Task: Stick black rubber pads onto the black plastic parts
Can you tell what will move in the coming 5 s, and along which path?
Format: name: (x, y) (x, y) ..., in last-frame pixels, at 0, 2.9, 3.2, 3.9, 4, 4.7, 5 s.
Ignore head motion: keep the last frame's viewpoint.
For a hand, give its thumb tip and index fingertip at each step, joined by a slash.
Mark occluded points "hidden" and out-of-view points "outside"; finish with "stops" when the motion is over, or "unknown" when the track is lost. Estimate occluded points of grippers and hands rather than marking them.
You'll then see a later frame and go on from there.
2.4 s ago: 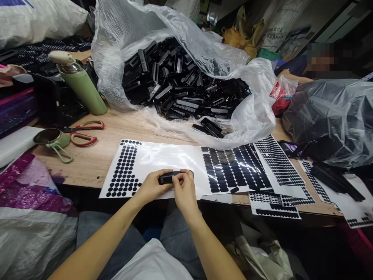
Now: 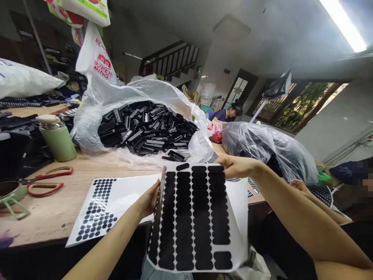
sheet of oval black rubber pads: (194, 218) (104, 148) (142, 154) (153, 201) (150, 202) (168, 197) (170, 194)
large clear bag of black parts: (146, 127) (146, 127) (146, 127) (146, 127) (146, 127) (146, 127) (154, 126)
right hand: (218, 181)/(218, 183) (178, 179)/(182, 187) (191, 169)/(195, 162) (167, 197)/(170, 184) (165, 201)/(170, 188) (193, 185)/(194, 179) (191, 160)/(188, 160)

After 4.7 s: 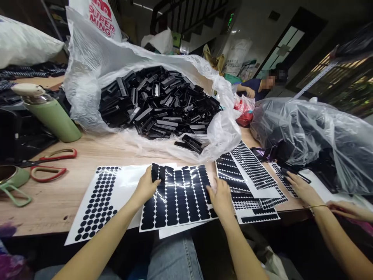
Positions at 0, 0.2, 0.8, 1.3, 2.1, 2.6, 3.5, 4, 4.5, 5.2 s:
black plastic part: hidden hidden (190, 144) (77, 176) (116, 210) (131, 203) (157, 200) stops
left hand: (160, 178)/(156, 164) (161, 176)/(156, 162) (188, 144)/(192, 144) (71, 172)/(73, 175) (111, 200)/(119, 205) (130, 194)/(135, 200) (161, 176)/(162, 173) (168, 171)/(168, 166) stops
right hand: (210, 182)/(212, 173) (210, 149)/(206, 149) (206, 175)/(201, 172) (128, 200)/(128, 197) (126, 200)/(126, 205) (147, 186)/(147, 187) (170, 162)/(169, 162) (169, 164)/(167, 163) (167, 164)/(166, 162) (174, 157)/(174, 160)

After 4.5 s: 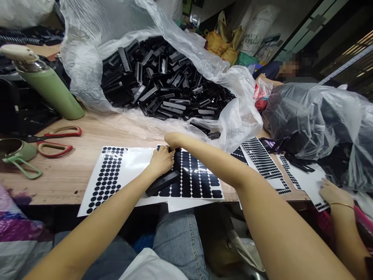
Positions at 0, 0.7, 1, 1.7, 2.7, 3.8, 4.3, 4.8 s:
black plastic part: (162, 183) (162, 183) (162, 183) (160, 182) (165, 185) (128, 183) hidden hidden
left hand: (173, 157)/(175, 151) (172, 156)/(175, 149) (171, 156)/(179, 159) (156, 185)/(147, 170) (164, 187)/(165, 175) (116, 194)/(115, 179) (38, 155)/(34, 147) (150, 109)/(149, 105)
right hand: (172, 148)/(172, 147) (180, 142)/(180, 145) (177, 163)/(172, 158) (175, 172)/(178, 176) unknown

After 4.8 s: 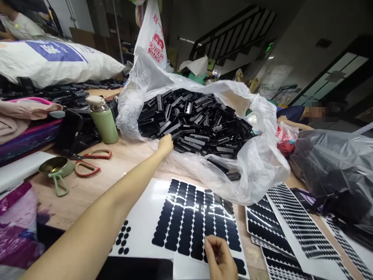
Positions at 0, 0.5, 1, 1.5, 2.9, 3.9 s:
black plastic part: (175, 136) (132, 249) (115, 248) (114, 249) (173, 230) (171, 231)
left hand: (174, 142)/(173, 138) (123, 249)/(133, 230) (115, 259)/(122, 233) (116, 259)/(121, 232) (170, 237)/(169, 216) (170, 240)/(170, 217)

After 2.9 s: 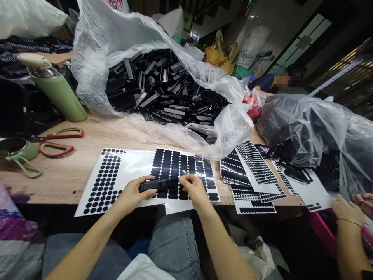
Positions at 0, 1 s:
right hand: (181, 174)/(181, 178) (175, 181)/(176, 183)

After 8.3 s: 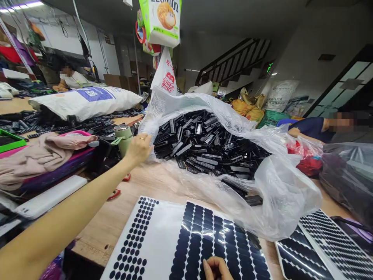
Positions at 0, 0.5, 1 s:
large clear bag of black parts: (219, 149) (204, 142) (204, 142)
handful of black plastic parts: hidden (167, 140) (195, 168)
left hand: (153, 146)/(152, 136) (175, 136)/(167, 130) (205, 175)/(201, 160)

